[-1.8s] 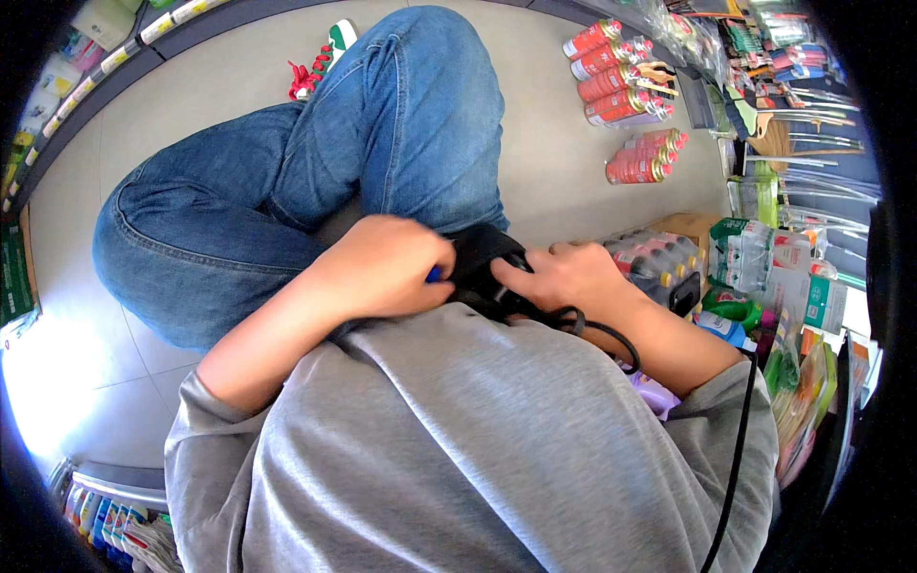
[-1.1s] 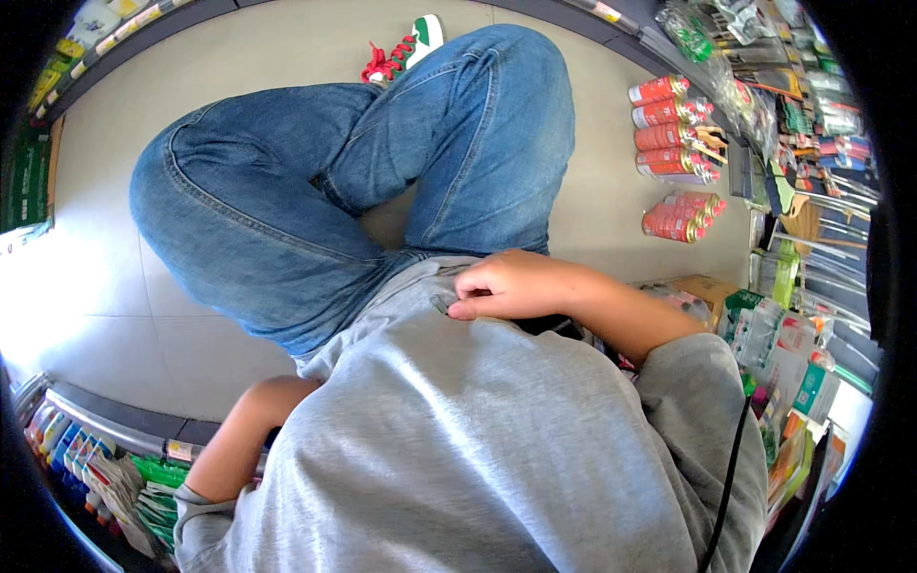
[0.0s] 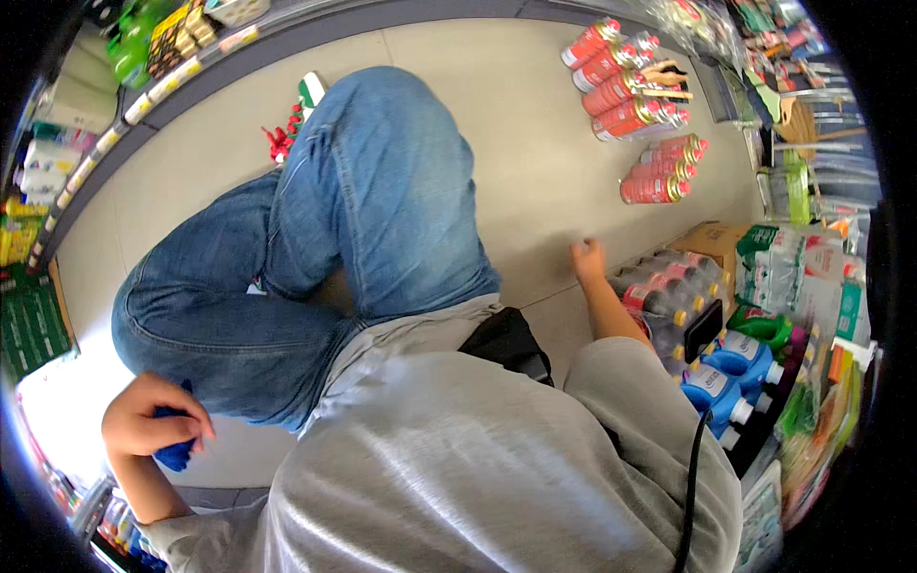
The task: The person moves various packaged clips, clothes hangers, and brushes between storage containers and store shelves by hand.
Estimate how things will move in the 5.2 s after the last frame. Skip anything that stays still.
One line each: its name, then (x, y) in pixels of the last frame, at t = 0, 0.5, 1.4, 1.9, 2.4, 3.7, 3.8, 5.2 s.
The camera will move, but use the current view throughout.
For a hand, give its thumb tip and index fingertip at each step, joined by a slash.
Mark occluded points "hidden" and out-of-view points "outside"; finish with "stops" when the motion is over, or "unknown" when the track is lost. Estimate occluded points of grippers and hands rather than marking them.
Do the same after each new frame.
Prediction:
blue cloth: (175, 441) (252, 175) (596, 12) hidden hidden (423, 72) (420, 73) (391, 82)
left hand: (199, 427)/(207, 428) (360, 162)/(346, 173) (626, 55)/(624, 55) unknown
right hand: (573, 242)/(586, 236) (563, 307)/(586, 306) (556, 317)/(583, 324) (558, 306)/(584, 315) (556, 297)/(580, 305) (653, 150)/(651, 153) (659, 137)/(658, 139) (669, 105)/(653, 112)

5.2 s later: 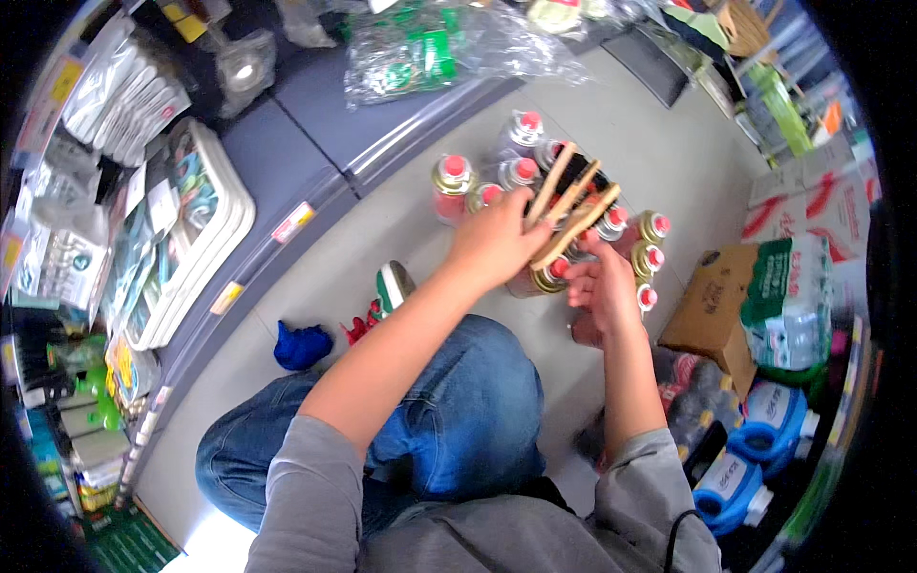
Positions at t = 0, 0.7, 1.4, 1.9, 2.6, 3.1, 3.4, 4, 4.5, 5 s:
bunch of three wooden brushes: (570, 202) (576, 192) (585, 193) (472, 161) (321, 162) (269, 151) (262, 147) (257, 150) stops
left hand: (549, 220)/(527, 196) (560, 228)/(542, 216) (559, 228)/(550, 193) (461, 236)/(444, 187) (346, 227)/(312, 197) (289, 172)/(277, 161) (284, 163)/(272, 158) (286, 170)/(277, 158) (301, 194)/(280, 171) (300, 193)/(281, 171)
right hand: (594, 237)/(578, 245) (574, 224)/(567, 240) (566, 229)/(555, 235) (472, 224)/(471, 216) (347, 205)/(346, 216) (289, 154)/(298, 178) (279, 146)/(288, 166) (275, 152)/(283, 170) (265, 177)/(289, 149) (260, 182)/(282, 142)

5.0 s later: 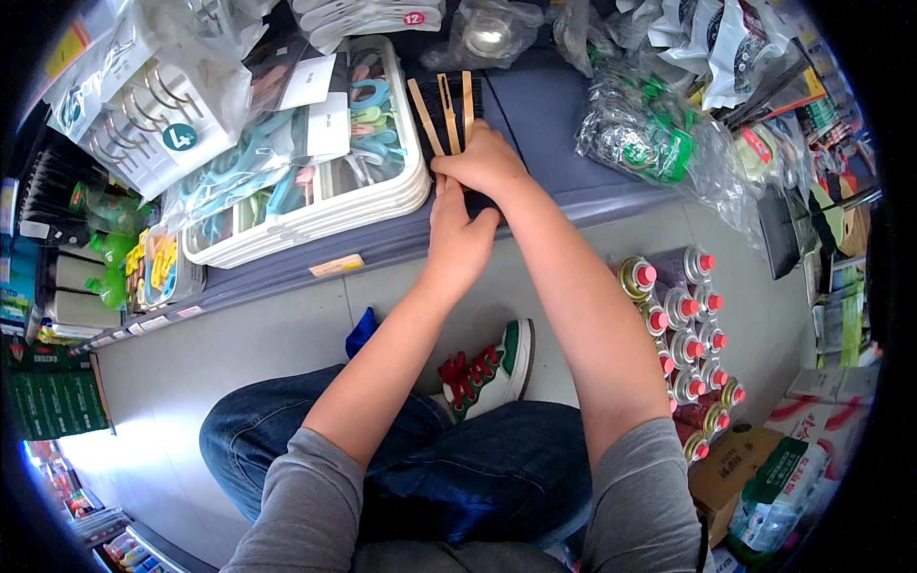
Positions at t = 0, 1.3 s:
left hand: (486, 205)/(472, 166) (472, 218)/(453, 176)

